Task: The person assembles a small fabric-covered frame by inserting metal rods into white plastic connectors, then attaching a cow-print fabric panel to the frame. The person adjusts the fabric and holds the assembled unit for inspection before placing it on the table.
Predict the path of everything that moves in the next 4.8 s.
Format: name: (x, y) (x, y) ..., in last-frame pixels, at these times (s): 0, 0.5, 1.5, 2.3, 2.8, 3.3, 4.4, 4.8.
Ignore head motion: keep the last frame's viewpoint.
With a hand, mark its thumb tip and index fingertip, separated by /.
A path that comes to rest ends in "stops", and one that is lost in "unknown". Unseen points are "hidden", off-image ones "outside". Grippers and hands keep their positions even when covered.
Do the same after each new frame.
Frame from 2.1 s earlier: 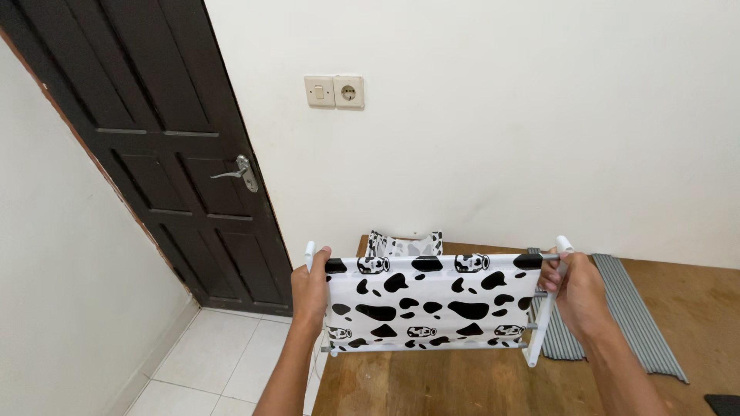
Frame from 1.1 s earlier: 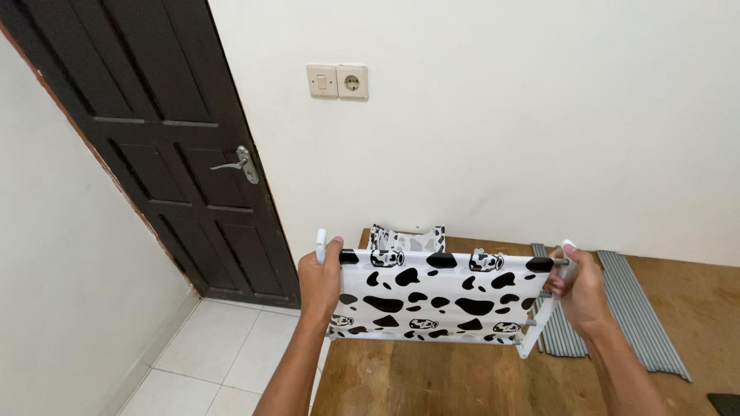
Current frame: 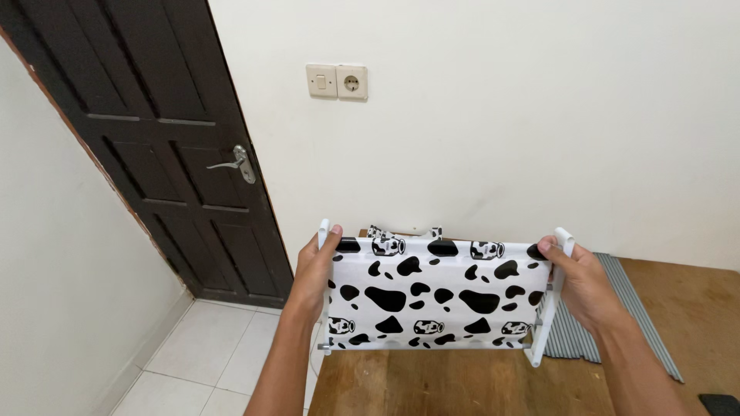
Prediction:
cow-print fabric shelf frame: (437, 296) (443, 295) (441, 251) (450, 183) (474, 179) (463, 175) (471, 176) (484, 169)
left hand: (338, 229)/(348, 243) (352, 243)/(350, 244) (326, 219)/(344, 229) (338, 213)/(361, 216) (347, 223)/(369, 236) (341, 225)/(365, 220) (350, 220)/(370, 236) (356, 217)/(379, 229)
right hand: (545, 244)/(541, 256) (547, 263)/(536, 258) (562, 239)/(536, 247) (438, 275)/(429, 268) (408, 274)/(399, 274) (395, 274)/(387, 279) (411, 268)/(402, 269) (416, 265)/(407, 263)

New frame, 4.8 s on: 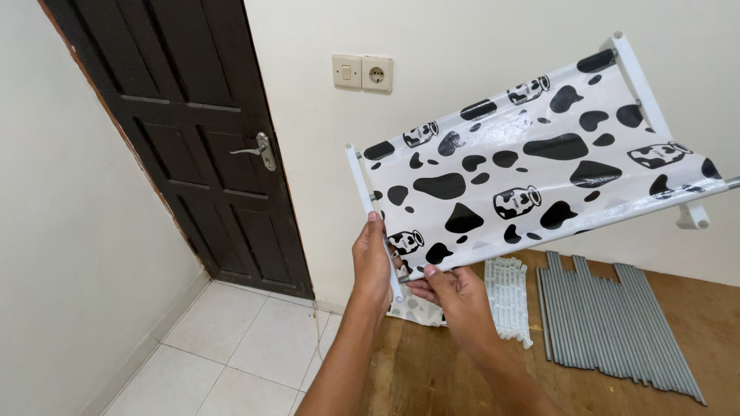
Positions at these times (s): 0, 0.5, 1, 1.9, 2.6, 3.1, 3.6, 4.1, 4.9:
cow-print fabric shelf frame: (509, 173) (503, 168) (471, 177) (441, 202) (442, 200) (441, 198) (443, 199) (443, 197) (441, 204)
left hand: (373, 214)/(395, 228) (369, 210)/(386, 230) (340, 216)/(357, 236) (322, 223)/(348, 225) (320, 212)/(345, 217) (319, 212)/(344, 218) (321, 209)/(346, 217) (323, 208)/(348, 218) (320, 216)/(347, 219)
right hand: (431, 267)/(422, 264) (428, 267)/(419, 269) (548, 250)/(512, 268) (617, 231)/(603, 266) (603, 247)/(583, 256) (587, 243)/(577, 256) (587, 234)/(580, 254) (586, 239)/(574, 247) (574, 236)/(561, 263)

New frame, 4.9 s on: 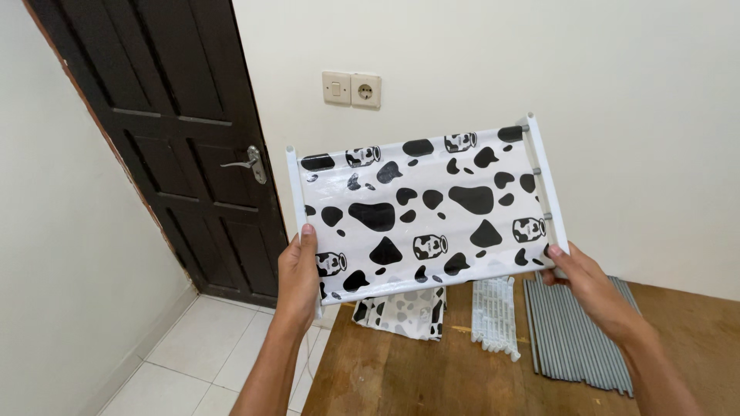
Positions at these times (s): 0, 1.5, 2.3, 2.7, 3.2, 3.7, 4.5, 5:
cow-print fabric shelf frame: (425, 215) (457, 260) (439, 267) (439, 264) (435, 310) (435, 321) (423, 337) (424, 351)
left hand: (307, 226)/(334, 229) (327, 248)/(350, 257) (312, 254)/(337, 268) (305, 253)/(333, 264) (319, 243)/(345, 262) (325, 242)/(347, 272) (321, 246)/(329, 279) (311, 257)/(343, 285)
right hand: (553, 246)/(542, 272) (589, 240)/(564, 269) (573, 263)/(546, 291) (570, 262)/(548, 260) (573, 278)/(538, 279) (596, 273)/(563, 296) (536, 299)/(527, 297) (563, 289)/(516, 307)

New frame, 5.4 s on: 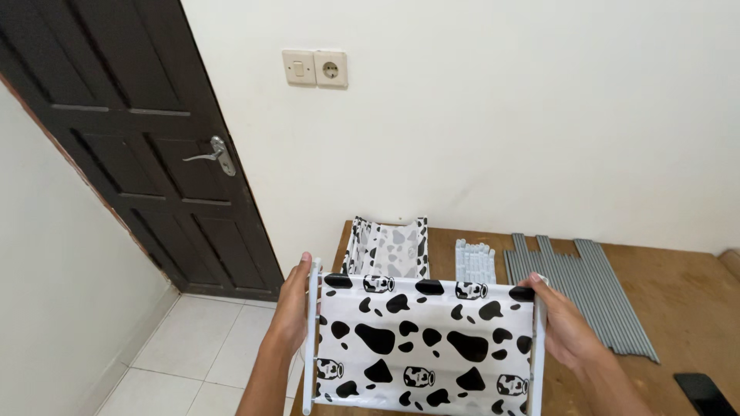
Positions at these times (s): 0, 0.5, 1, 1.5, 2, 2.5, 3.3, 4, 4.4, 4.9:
cow-print fabric shelf frame: (424, 344) (435, 361) (437, 393) stops
left hand: (309, 257)/(322, 269) (343, 347)/(357, 358) (350, 374)/(357, 375) (353, 381)/(356, 382) (352, 379)/(351, 384) (355, 379)/(353, 385) stops
right hand: (531, 274)/(514, 294) (518, 342)/(506, 346) (520, 399)/(512, 399) (518, 410)/(512, 400) (514, 405)/(511, 395) (519, 412)/(517, 404) (520, 412)/(517, 406) stops

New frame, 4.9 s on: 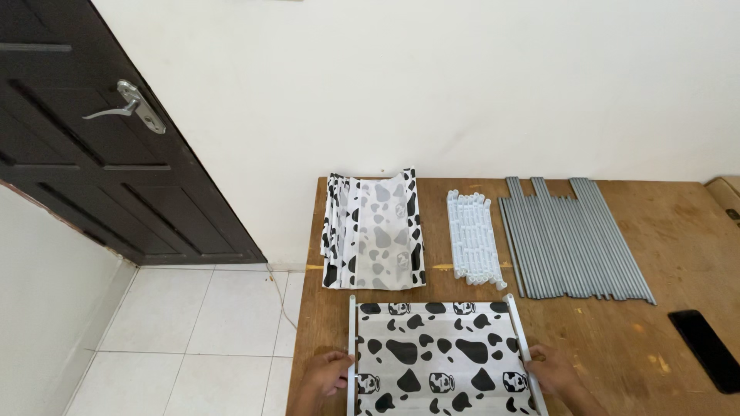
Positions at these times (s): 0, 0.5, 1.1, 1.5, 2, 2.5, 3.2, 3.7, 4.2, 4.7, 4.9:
cow-print fabric shelf frame: (441, 358) (441, 362) (499, 367) (593, 378) (596, 368) (607, 371) (640, 371) (649, 372) (651, 374) (655, 362) (645, 366)
left hand: (353, 357)/(352, 363) (353, 359)/(352, 368) (389, 364)/(390, 365) (453, 363)/(450, 362) (449, 353)/(448, 353) (463, 362)/(460, 359) (498, 370)/(496, 368) (506, 378)/(508, 377) (460, 343)/(454, 344) (374, 323)/(371, 324) (372, 327)/(368, 327)
right hand: (525, 363)/(523, 358) (525, 365)/(522, 359) (573, 373)/(568, 365) (648, 389)/(640, 377) (635, 374)/(626, 365) (649, 379)/(642, 366) (670, 378)/(667, 367) (672, 375)/(679, 371) (619, 337)/(638, 319) (499, 326)/(511, 299) (508, 331)/(519, 310)

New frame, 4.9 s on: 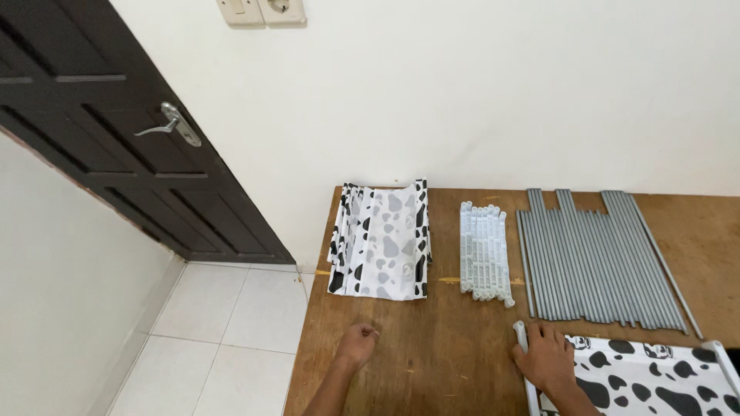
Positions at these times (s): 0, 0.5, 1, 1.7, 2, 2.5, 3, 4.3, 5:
cow-print fabric shelf frame: (636, 395) (621, 376) stops
white plastic connector bar: hidden hidden hidden (463, 233) (450, 279) (427, 303) (401, 311) (415, 312) (421, 276)
white plastic connector bar: hidden hidden hidden (453, 240) (442, 281) (439, 294) (439, 294) (450, 273) (460, 274)
left hand: (376, 332)/(373, 332) (386, 363)/(377, 337) (385, 357)/(378, 336) (395, 339)/(390, 329) (412, 340)/(423, 316) (423, 340)/(418, 295) (403, 284)/(409, 291) (415, 298)/(416, 292) (422, 292)/(424, 299)
right hand: (516, 347)/(531, 325) (472, 308)/(465, 282) (467, 302)/(459, 283) (460, 279)/(448, 266) (443, 324)/(433, 313) (422, 354)/(415, 344) (449, 344)/(451, 323) (460, 334)/(453, 313) (469, 293)/(459, 279)

